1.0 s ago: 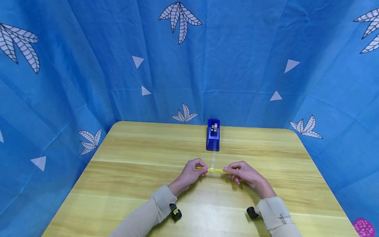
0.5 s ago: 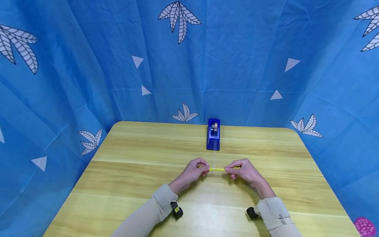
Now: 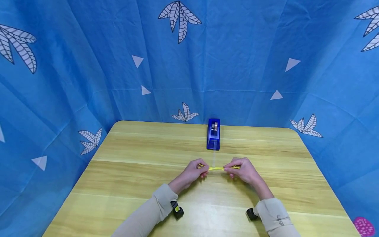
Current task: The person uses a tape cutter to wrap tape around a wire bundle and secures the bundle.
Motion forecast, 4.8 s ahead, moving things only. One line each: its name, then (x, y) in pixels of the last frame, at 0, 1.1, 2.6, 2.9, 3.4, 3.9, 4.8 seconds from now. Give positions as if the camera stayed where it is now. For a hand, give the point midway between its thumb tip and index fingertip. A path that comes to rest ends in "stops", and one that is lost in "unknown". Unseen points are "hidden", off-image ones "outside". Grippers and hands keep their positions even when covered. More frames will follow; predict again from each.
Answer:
left hand: (209, 168) (209, 166) (211, 163) (211, 161) stops

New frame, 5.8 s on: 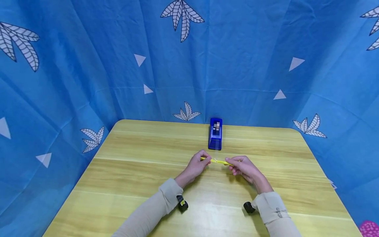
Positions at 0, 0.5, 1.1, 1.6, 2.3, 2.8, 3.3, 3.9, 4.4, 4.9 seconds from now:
right hand: (226, 162) (227, 161) (228, 159) (228, 154) (228, 159) (228, 157) (231, 152) (230, 156) (229, 156) (229, 153)

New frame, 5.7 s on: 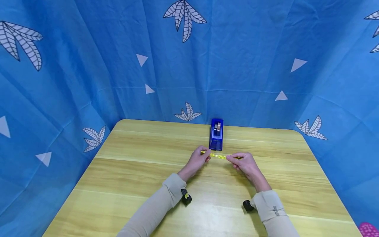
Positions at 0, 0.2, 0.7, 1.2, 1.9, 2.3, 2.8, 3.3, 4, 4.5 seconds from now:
right hand: (227, 158) (227, 157) (228, 157) (228, 157) (227, 153) (228, 154) (229, 152) stops

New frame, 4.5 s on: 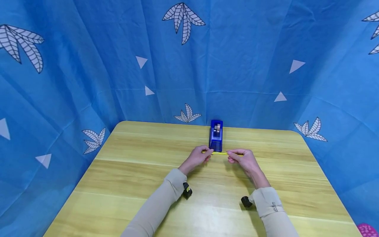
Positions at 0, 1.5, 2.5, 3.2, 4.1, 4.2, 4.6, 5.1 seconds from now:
right hand: (229, 152) (228, 152) (229, 151) (228, 149) (228, 149) (229, 149) (229, 148) (230, 144)

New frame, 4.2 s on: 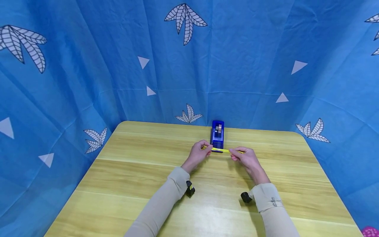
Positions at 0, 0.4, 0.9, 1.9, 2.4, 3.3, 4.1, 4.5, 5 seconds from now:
left hand: (213, 146) (213, 146) (213, 146) (213, 145) (213, 146) (221, 144) stops
right hand: (230, 150) (230, 149) (232, 145) (230, 148) (231, 147) (230, 147) (226, 147) (221, 146) (220, 145)

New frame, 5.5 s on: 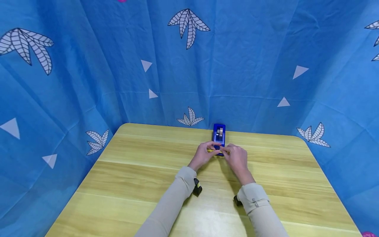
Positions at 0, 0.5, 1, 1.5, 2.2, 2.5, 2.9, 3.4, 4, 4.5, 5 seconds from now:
left hand: (222, 147) (222, 147) (221, 148) (220, 146) (215, 152) (215, 151) (214, 151) (214, 152) stops
right hand: (222, 148) (221, 148) (221, 149) (222, 148) (221, 150) (221, 152) (219, 154) (220, 154) stops

